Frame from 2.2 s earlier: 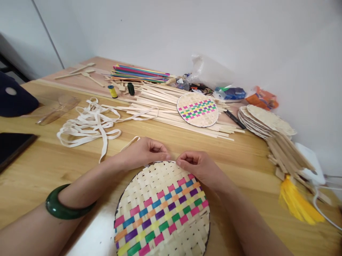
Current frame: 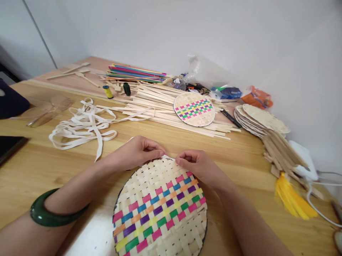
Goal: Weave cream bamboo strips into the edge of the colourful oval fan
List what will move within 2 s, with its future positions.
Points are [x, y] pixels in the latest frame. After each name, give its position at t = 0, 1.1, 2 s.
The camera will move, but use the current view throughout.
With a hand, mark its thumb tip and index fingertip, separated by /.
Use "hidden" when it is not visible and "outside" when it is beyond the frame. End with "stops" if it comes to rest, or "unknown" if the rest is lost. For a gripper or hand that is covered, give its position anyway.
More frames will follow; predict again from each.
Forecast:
left hand: [168, 154]/[168, 160] [170, 152]/[159, 164] [172, 158]/[171, 163]

